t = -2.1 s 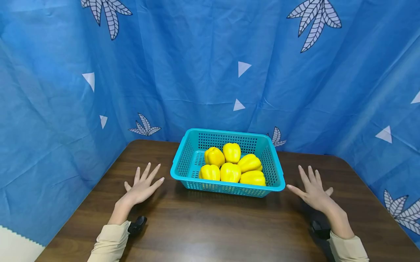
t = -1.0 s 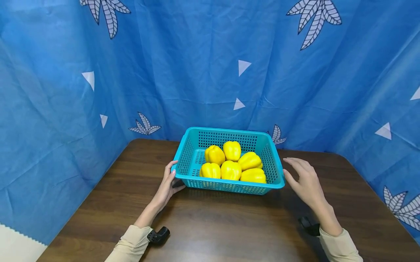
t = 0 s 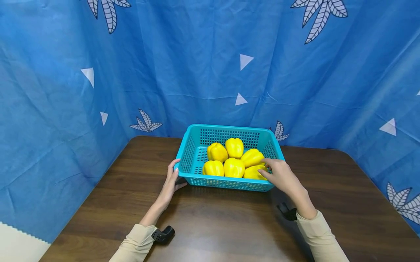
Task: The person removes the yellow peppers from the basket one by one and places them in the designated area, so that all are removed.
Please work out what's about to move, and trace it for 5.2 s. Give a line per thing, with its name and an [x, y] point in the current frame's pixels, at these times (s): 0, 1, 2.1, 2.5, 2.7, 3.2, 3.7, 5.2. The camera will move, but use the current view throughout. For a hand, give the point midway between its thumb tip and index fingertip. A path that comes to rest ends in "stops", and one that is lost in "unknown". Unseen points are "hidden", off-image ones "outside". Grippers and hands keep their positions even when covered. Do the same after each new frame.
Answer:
yellow bell pepper: [255, 173] [253, 170] [257, 167] [261, 161] [265, 157] [280, 146] [294, 145] [291, 159]
right hand: [261, 169] [253, 171] [260, 167] [263, 160] [268, 156] [284, 145] [300, 144] [293, 159]

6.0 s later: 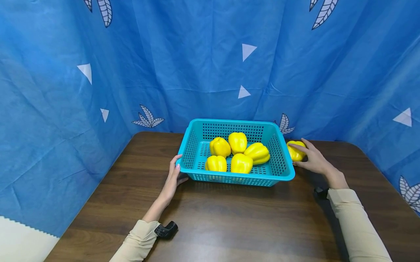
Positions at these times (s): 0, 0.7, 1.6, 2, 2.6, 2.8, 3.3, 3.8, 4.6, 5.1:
right hand: [294, 155] [295, 152] [296, 152] [298, 150] [297, 147] [295, 146] [289, 146] [293, 146] [285, 150] [270, 152]

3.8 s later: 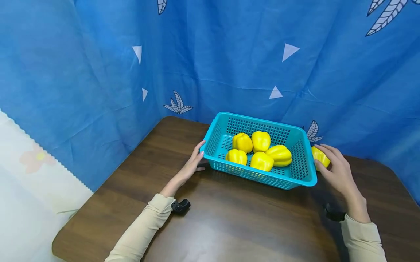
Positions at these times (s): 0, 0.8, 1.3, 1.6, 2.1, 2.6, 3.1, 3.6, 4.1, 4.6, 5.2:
yellow bell pepper: [262, 162] [262, 162] [262, 162] [262, 162] [258, 159] [255, 158] [281, 147] [326, 142] [349, 157] [343, 165] [343, 165]
right hand: [318, 154] [309, 157] [293, 156] [278, 157] [258, 161] [254, 160] [281, 150] [329, 144] [353, 157] [347, 165] [353, 153]

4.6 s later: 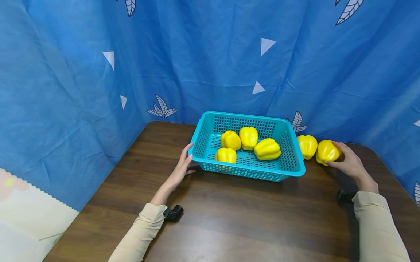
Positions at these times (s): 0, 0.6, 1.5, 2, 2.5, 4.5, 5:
yellow bell pepper: [267, 149] [267, 149] [261, 147] [261, 148] [267, 144] [353, 158] [353, 158]
right hand: [332, 151] [336, 139] [262, 148] [262, 148] [269, 143] [360, 143] [267, 128]

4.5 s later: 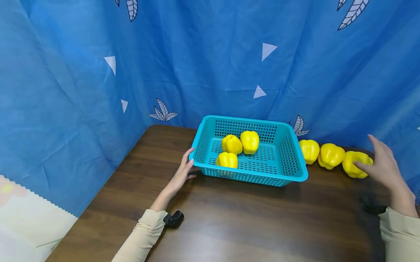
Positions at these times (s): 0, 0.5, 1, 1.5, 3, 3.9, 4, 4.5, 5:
yellow bell pepper: [249, 142] [249, 142] [249, 142] [250, 140] [322, 156] [316, 169] stops
right hand: [363, 148] [269, 132] [249, 143] [250, 140] [327, 159] [316, 170] [315, 170] [317, 170] [320, 166]

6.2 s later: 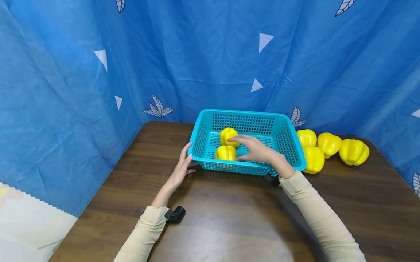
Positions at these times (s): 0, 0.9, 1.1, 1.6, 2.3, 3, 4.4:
yellow bell pepper: [226, 154] [226, 153] [227, 153] [238, 147] [284, 137] [339, 152] [335, 170]
right hand: [233, 151] [225, 156] [225, 156] [238, 148] [288, 137] [346, 153] [325, 146]

